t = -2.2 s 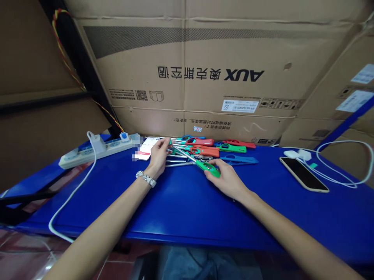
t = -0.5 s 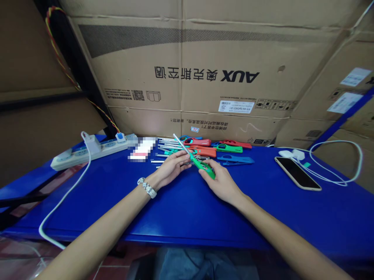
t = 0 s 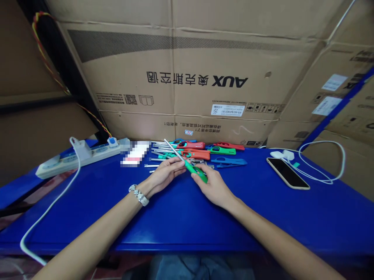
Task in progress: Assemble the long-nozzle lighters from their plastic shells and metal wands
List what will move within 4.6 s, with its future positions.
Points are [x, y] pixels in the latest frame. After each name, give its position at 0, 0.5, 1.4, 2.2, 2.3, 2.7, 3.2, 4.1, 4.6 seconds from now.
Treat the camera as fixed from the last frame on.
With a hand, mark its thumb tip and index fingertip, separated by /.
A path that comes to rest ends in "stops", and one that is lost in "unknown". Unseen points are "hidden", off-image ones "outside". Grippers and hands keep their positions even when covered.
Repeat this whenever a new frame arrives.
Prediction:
green long-nozzle lighter: [191, 167] [191, 167] [189, 173] [188, 172] [189, 170] [191, 173] [184, 162] [183, 139] [184, 139]
left hand: [186, 164]/[187, 161] [187, 163]/[186, 163] [189, 167]/[185, 171] [192, 170]/[187, 174] [192, 165]/[187, 171] [194, 170]/[191, 174] [179, 154]/[175, 161] [176, 148]/[180, 144] [177, 147]/[179, 144]
right hand: [193, 174]/[191, 168] [192, 174]/[191, 166] [192, 180]/[192, 175] [188, 177]/[192, 172] [189, 176]/[192, 170] [192, 180]/[194, 176] [198, 175]/[196, 165] [195, 142]/[194, 139] [198, 142]/[193, 139]

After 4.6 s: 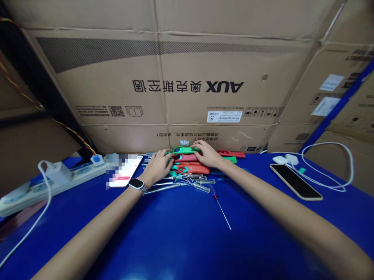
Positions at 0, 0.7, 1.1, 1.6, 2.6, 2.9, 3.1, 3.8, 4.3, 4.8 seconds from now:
blue plastic shell half: [221, 175] [232, 174] [234, 175] [204, 201] [185, 203] [186, 202] [186, 202] [188, 215] [185, 213] [185, 213]
blue plastic shell half: [219, 171] [227, 168] [229, 170] [202, 194] [185, 192] [181, 184] [183, 194] [192, 164] [196, 165] [196, 165]
left hand: [173, 160]/[175, 156] [222, 179]/[220, 172] [222, 177]/[221, 173] [192, 205]/[192, 198] [177, 186]/[174, 193] [165, 179]/[159, 189] [168, 185]/[161, 197] [177, 205]/[173, 205] [174, 178]/[176, 176] [174, 175]/[175, 175]
right hand: [195, 152]/[190, 149] [237, 180]/[230, 167] [234, 177]/[228, 168] [209, 204]/[202, 193] [198, 189]/[192, 182] [195, 202]/[200, 189] [196, 207]/[195, 197] [195, 168]/[196, 164] [196, 181]/[196, 177] [198, 182]/[200, 181]

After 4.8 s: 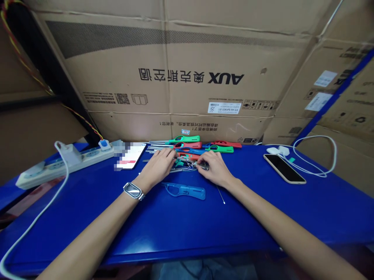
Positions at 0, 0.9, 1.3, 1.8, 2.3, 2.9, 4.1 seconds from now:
clear fuel tank with wires: [202, 166] [195, 164] [192, 169] [188, 174] [198, 156] [196, 164] [199, 175]
left hand: [176, 159]/[177, 160] [176, 157]/[179, 156] [174, 153]/[178, 152] [175, 153]/[181, 150] [178, 150]/[181, 145] [174, 152]/[178, 145] [179, 170]/[183, 170]
right hand: [198, 166]/[199, 165] [192, 162]/[191, 161] [191, 170]/[188, 161] [194, 163]/[191, 162] [192, 157]/[189, 157] [192, 168]/[189, 162] [193, 177]/[194, 176]

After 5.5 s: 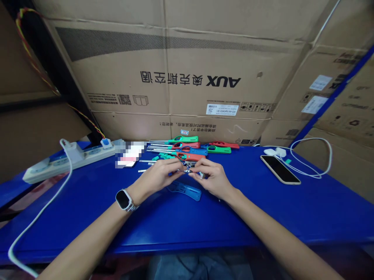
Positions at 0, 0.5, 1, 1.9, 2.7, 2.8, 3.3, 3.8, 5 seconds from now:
clear fuel tank with wires: [201, 175] [203, 175] [204, 175] [205, 175] [204, 174] [204, 174] [199, 186] [202, 183] [195, 177]
metal wand tube: [172, 173] [170, 169] [169, 172] [171, 175] [172, 174] [173, 175] [168, 184] [169, 184] [157, 175]
left hand: [184, 172]/[184, 175] [182, 171]/[183, 171] [183, 174]/[189, 171] [185, 173]/[189, 173] [183, 175]/[189, 174] [184, 176]/[189, 176] [181, 186]/[183, 187] [181, 184]/[184, 186] [169, 178]/[170, 176]
right hand: [190, 175]/[189, 174] [192, 173]/[190, 171] [193, 174]/[191, 175] [192, 174]/[191, 175] [192, 175]/[194, 176] [192, 175]/[192, 177] [190, 188]/[187, 187] [194, 185]/[190, 181] [193, 181]/[190, 177]

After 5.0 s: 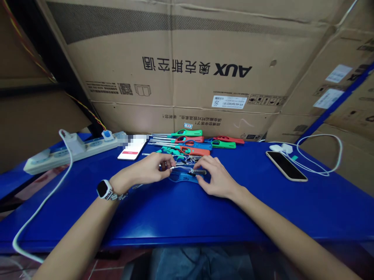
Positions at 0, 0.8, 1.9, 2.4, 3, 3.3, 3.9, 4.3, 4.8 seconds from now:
metal wand tube: [161, 169] [161, 171] [150, 179] [148, 180] [148, 179] [147, 181] hidden hidden hidden
left hand: [173, 172]/[174, 170] [173, 173]/[174, 173] [180, 178]/[183, 179] [178, 180]/[180, 183] [179, 179]/[182, 180] [178, 181]/[178, 186] [175, 183]/[178, 186] [180, 181]/[181, 187] [174, 182]/[177, 185]
right hand: [198, 176]/[194, 171] [194, 176]/[193, 177] [190, 179]/[187, 181] [193, 179]/[190, 181] [191, 180]/[188, 182] [191, 182]/[187, 182] [191, 182]/[187, 184] [192, 182]/[190, 182] [193, 181]/[190, 181]

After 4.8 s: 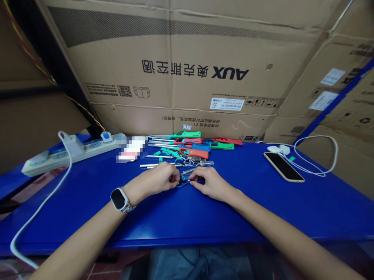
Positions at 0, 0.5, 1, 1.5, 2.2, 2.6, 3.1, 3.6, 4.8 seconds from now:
blue plastic shell half: [185, 180] [186, 180] [185, 179] [191, 178] [191, 177] [192, 177] [194, 177] [193, 176] [188, 177]
left hand: [173, 183]/[176, 187] [176, 182]/[177, 186] [176, 177]/[177, 179] [185, 183]/[184, 186] [185, 177]/[184, 177] [189, 172]/[186, 172] [192, 180]/[191, 170] [191, 182]/[190, 174] [181, 174]/[184, 177]
right hand: [192, 183]/[189, 182] [191, 182]/[189, 182] [192, 182]/[191, 183] [194, 171]/[190, 170] [192, 172]/[191, 170] [195, 169]/[193, 168] [198, 175]/[194, 173] [200, 175]/[196, 175] [193, 172]/[191, 175]

